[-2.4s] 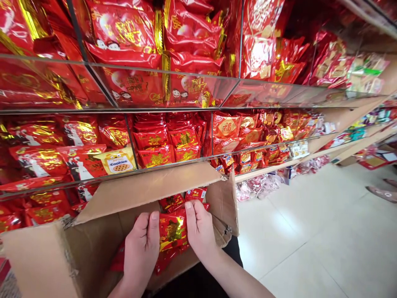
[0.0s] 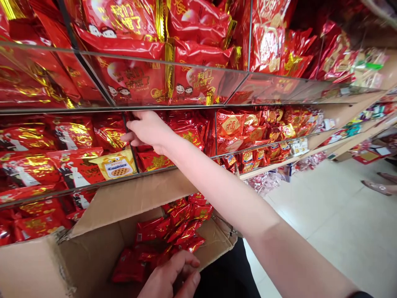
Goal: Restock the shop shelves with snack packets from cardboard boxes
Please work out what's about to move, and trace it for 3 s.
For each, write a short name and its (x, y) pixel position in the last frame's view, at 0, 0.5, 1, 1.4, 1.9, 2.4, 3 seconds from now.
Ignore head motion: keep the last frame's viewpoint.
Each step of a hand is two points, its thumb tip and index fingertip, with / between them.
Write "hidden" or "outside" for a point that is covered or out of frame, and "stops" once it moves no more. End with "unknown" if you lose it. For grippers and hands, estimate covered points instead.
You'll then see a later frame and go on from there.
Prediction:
red and gold snack packets: hidden hidden hidden hidden (165, 244) (179, 234) (188, 233)

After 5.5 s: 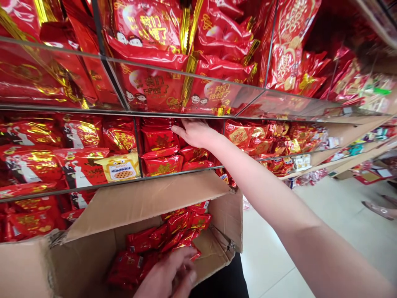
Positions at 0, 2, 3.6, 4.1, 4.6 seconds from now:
right hand: (171, 127)/(179, 122) (201, 160)/(194, 149) (181, 100)/(177, 95) (180, 111)/(181, 97) (193, 202)/(183, 198)

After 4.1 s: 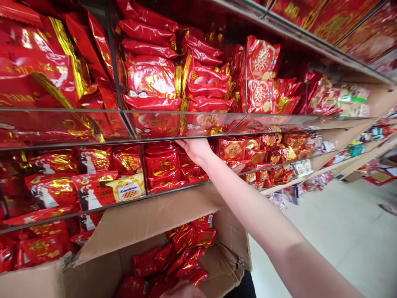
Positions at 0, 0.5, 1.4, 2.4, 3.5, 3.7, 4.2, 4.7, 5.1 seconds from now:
red and gold snack packet: (197, 178) (197, 178) (201, 174) (194, 189) hidden hidden hidden hidden hidden
red and gold snack packet: hidden hidden hidden hidden (165, 186) (165, 186) (165, 186) (165, 186) (173, 185)
right hand: (180, 133)/(180, 123) (196, 217)/(187, 213) (215, 172)/(207, 170) (199, 218)/(185, 202) (185, 130)/(182, 127) (190, 136)/(185, 136) (186, 126)/(181, 124) (172, 189)/(168, 182) (188, 182)/(181, 178)

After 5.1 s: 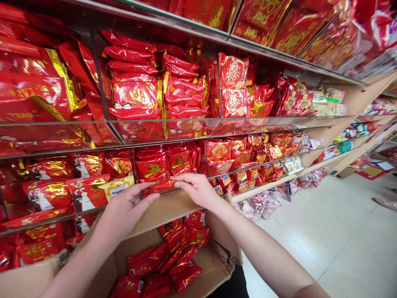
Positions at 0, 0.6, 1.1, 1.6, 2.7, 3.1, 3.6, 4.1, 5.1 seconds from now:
red and gold snack packet: (161, 187) (183, 189) (196, 144) (189, 153) hidden hidden hidden hidden hidden
red and gold snack packet: hidden hidden hidden hidden hidden hidden hidden (188, 242) (168, 246)
left hand: (159, 194)/(153, 186) (169, 189)/(168, 190) (183, 231)/(185, 230) (173, 233)/(177, 225) (165, 173)/(148, 156) (163, 178)/(153, 161) unknown
right hand: (175, 183)/(168, 180) (188, 199)/(182, 189) (195, 152)/(191, 141) (193, 155)/(192, 144) (160, 154)/(160, 153) (186, 242)/(183, 238) (199, 222)/(195, 219) (183, 250)/(183, 239) (195, 220)/(188, 210)

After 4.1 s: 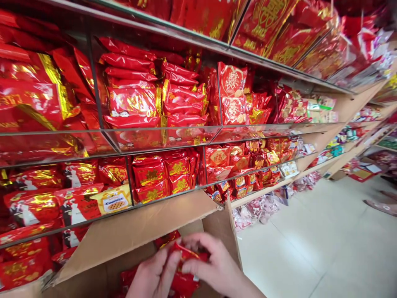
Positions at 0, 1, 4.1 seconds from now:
red and gold snack packet: (188, 255) (167, 263) hidden
right hand: (183, 265)/(182, 252) (197, 233)/(188, 221) unknown

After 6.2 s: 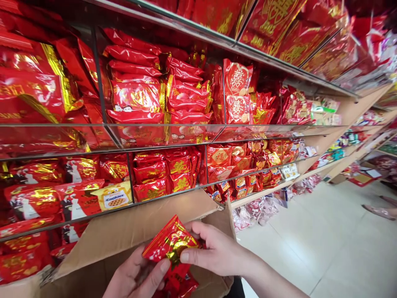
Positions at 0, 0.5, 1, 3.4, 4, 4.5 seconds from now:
red and gold snack packet: (171, 243) (183, 216) (180, 180) (184, 181) stops
red and gold snack packet: hidden hidden hidden (190, 262) (186, 269) (177, 262)
right hand: (181, 255)/(177, 240) (190, 216)/(184, 206) (186, 181)/(185, 169) (204, 243)/(206, 251) (199, 234)/(204, 252) (193, 256)/(190, 249)

